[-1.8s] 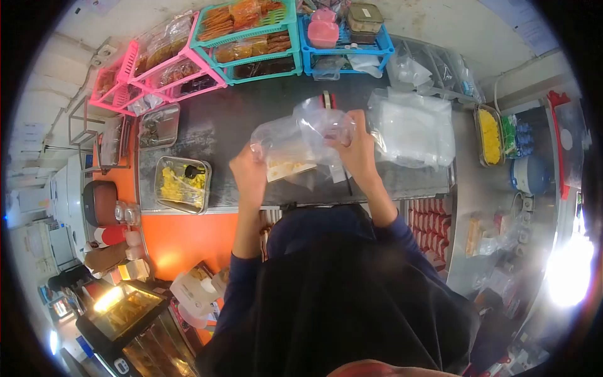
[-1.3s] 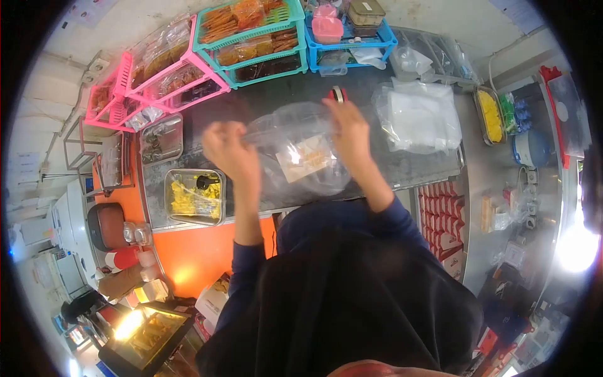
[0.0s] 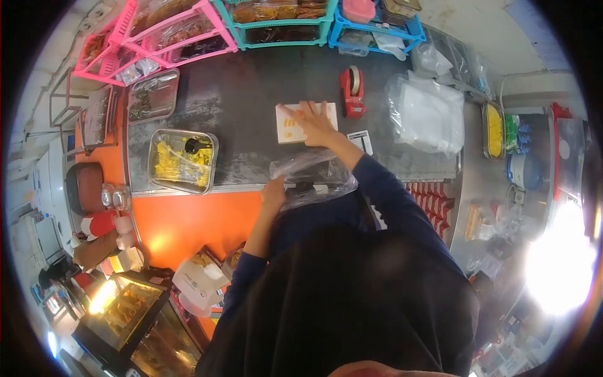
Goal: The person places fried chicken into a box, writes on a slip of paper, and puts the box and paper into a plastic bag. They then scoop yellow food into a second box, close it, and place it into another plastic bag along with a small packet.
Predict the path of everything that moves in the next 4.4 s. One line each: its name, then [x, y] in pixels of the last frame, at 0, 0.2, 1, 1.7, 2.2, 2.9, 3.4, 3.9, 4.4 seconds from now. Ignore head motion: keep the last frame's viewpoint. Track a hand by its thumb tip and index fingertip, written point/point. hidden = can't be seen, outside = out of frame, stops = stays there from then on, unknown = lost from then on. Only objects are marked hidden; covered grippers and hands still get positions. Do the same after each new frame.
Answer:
clear plastic carrier bag: [313, 177] [322, 176] [303, 153] [294, 159] [295, 146] [307, 155] [318, 138] [299, 144] [302, 144]
white food box with orange lettering: [305, 123] [271, 154] [310, 144] [308, 145] [308, 145] [308, 145] [313, 145] [307, 146] [315, 147]
small crumpled clear plastic bag: hidden hidden hidden hidden hidden [389, 38] [392, 60] stops
left hand: [281, 188]/[282, 174] [283, 183]/[288, 159] [274, 178]/[269, 152] [259, 183]/[254, 150] [262, 173]/[260, 142] [265, 175]/[263, 145] [277, 155]/[258, 117] [309, 143]/[300, 127] [327, 150]/[316, 130]
right hand: [306, 134]/[281, 105] [292, 176]/[275, 122] [351, 157]/[329, 146] [486, 57]/[485, 56] [262, 168]/[259, 161] [400, 60]/[409, 44] [369, 116]/[357, 92] [316, 157]/[316, 130] [305, 138]/[311, 122]

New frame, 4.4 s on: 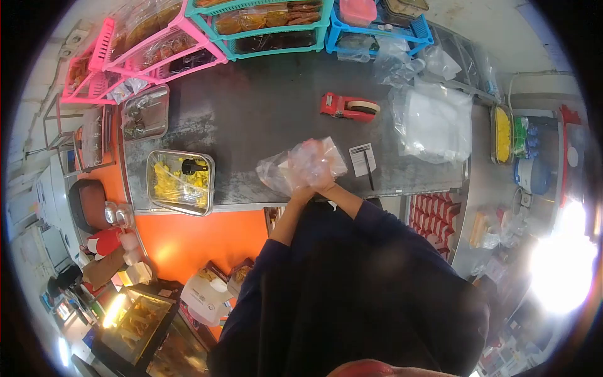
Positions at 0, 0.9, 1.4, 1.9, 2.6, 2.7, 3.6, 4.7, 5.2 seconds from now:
clear plastic carrier bag: [300, 167] [270, 143] [288, 143] [275, 162] [285, 145] [282, 143] [289, 135] [285, 155] [287, 155]
white food box with orange lettering: [316, 162] [282, 141] [288, 151] [278, 167] [287, 155] [288, 149] [289, 143] stops
left hand: [327, 171]/[315, 150] [289, 154]/[288, 140] [295, 147]/[284, 134] [279, 163]/[273, 156] [287, 148]/[287, 145] [286, 141]/[281, 139] [285, 143]/[272, 142] [285, 159]/[280, 147] [288, 157]/[282, 144]
right hand: [303, 162]/[309, 145] [310, 151]/[315, 145] [427, 98]/[428, 101] [427, 51]/[434, 51] [386, 84]/[385, 79] [329, 133]/[328, 127] [300, 153]/[301, 150] [295, 138]/[310, 125] [296, 141]/[311, 131]

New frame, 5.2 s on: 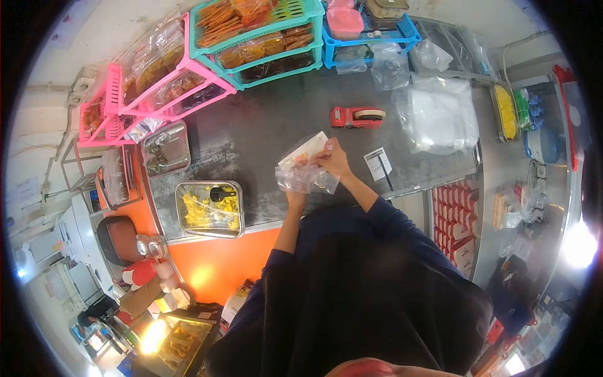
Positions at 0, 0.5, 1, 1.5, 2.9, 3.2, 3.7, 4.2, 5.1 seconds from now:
clear plastic carrier bag: [307, 172] [312, 163] [310, 163] [308, 173] [308, 179] [309, 184] stops
white food box with orange lettering: [307, 157] [307, 156] [307, 158] [305, 161] [310, 165] [310, 171] [309, 175] [312, 172] [306, 174]
white order slip: [378, 164] [378, 164] [378, 164] [373, 165] [296, 143] [303, 146] [318, 156] [305, 147] [318, 164]
left hand: [308, 173]/[301, 162] [305, 158]/[302, 151] [307, 162]/[305, 155] [302, 169]/[300, 163] [291, 144]/[290, 134] [298, 146]/[296, 136] [316, 154]/[315, 136] [301, 152]/[296, 125] [308, 147]/[301, 138]
right hand: [314, 158]/[326, 145] [316, 152]/[307, 138] [317, 156]/[317, 145] [370, 154]/[381, 141] [351, 122]/[347, 120] [351, 137]/[349, 139] [353, 119]/[359, 115] [354, 137]/[353, 143] [321, 176]/[324, 186]

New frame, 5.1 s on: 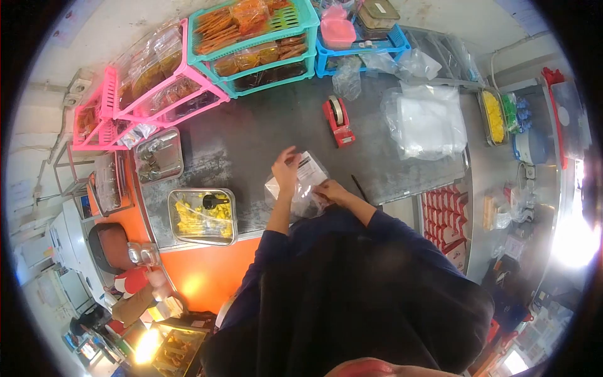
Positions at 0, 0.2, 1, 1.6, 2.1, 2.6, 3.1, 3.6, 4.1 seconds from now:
clear plastic carrier bag: [300, 193] [301, 191] [427, 185] [580, 222] [577, 200] [577, 196] hidden hidden hidden
white food box with orange lettering: [299, 181] [301, 177] [427, 195] [577, 224] [574, 200] [574, 200] hidden hidden hidden
white order slip: [310, 172] [304, 169] [447, 186] hidden hidden hidden hidden hidden hidden
left hand: [301, 154]/[293, 145] [292, 150]/[289, 143] [430, 197]/[428, 183] [509, 186]/[508, 188] [504, 173]/[501, 175] [493, 168]/[492, 172] [395, 241]/[398, 237] [309, 363]/[309, 361] outside
right hand: [313, 183]/[316, 193] [314, 184]/[322, 188] [433, 189]/[428, 183] unknown

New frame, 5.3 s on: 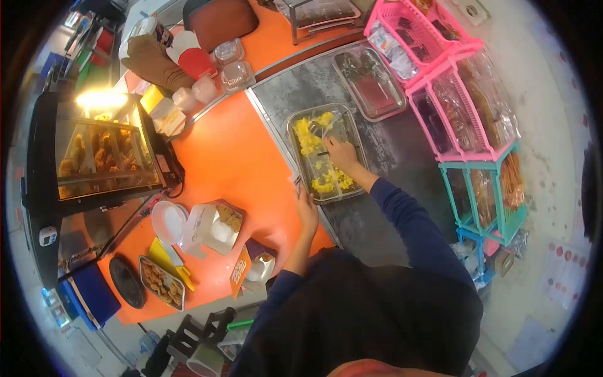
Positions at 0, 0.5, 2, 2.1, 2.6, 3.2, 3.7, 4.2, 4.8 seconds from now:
white order slip: [296, 182] [296, 178] [257, 288] [251, 292] [284, 186] [290, 175] [288, 176] [195, 298] [236, 276]
black serving scoop: [316, 129] [325, 185] [251, 275] [266, 266] [343, 137] [338, 173] [353, 174] [262, 216] [224, 226]
left hand: [310, 191]/[302, 179] [310, 193]/[301, 178] [246, 290]/[248, 285] [254, 296]/[256, 299] [301, 198]/[290, 188] [303, 185]/[293, 169] [303, 190]/[293, 175] [203, 302]/[190, 294] [246, 283]/[238, 277]
right hand: [332, 146]/[328, 138] [339, 188]/[335, 182] [265, 283]/[255, 278] [277, 270]/[276, 268] [353, 150]/[346, 139] [346, 183]/[338, 173] [361, 173]/[357, 179] [270, 216]/[266, 220] [235, 243]/[230, 238]

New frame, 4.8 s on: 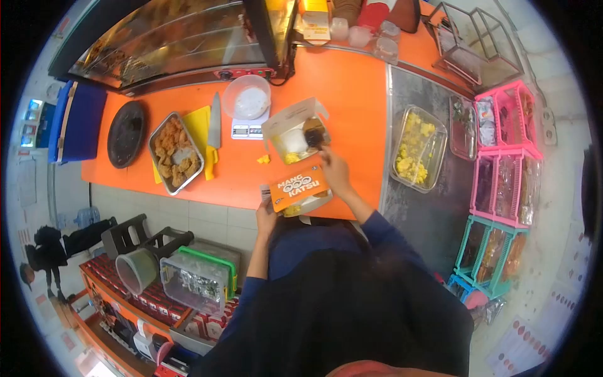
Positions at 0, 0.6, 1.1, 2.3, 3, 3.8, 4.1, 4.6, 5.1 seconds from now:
white order slip: [267, 194] [276, 187] [240, 179] [220, 171] [320, 146] [357, 124] [306, 141] [236, 183] [284, 143]
black serving scoop: [314, 137] [428, 169] [275, 176] [300, 154] [423, 167] stops
orange-lidded Mang Katsu box: [301, 190] [315, 185] stops
small dark sauce packet: hidden hidden hidden hidden hidden [473, 122] [442, 127] [334, 215] hidden
left hand: [279, 204]/[273, 195] [280, 196]/[278, 183] [237, 177]/[242, 162] [217, 176]/[233, 160] [321, 164]/[322, 129] [363, 142]/[354, 107] [311, 153]/[297, 118] [243, 197]/[230, 167] [285, 154]/[284, 119]
right hand: [324, 154]/[322, 146] [429, 176]/[428, 180] [278, 190]/[279, 184] [286, 170]/[290, 167] [458, 172]/[459, 173] [476, 122]/[478, 122] [436, 131]/[438, 122] [337, 217]/[329, 207] [496, 203]/[494, 205]

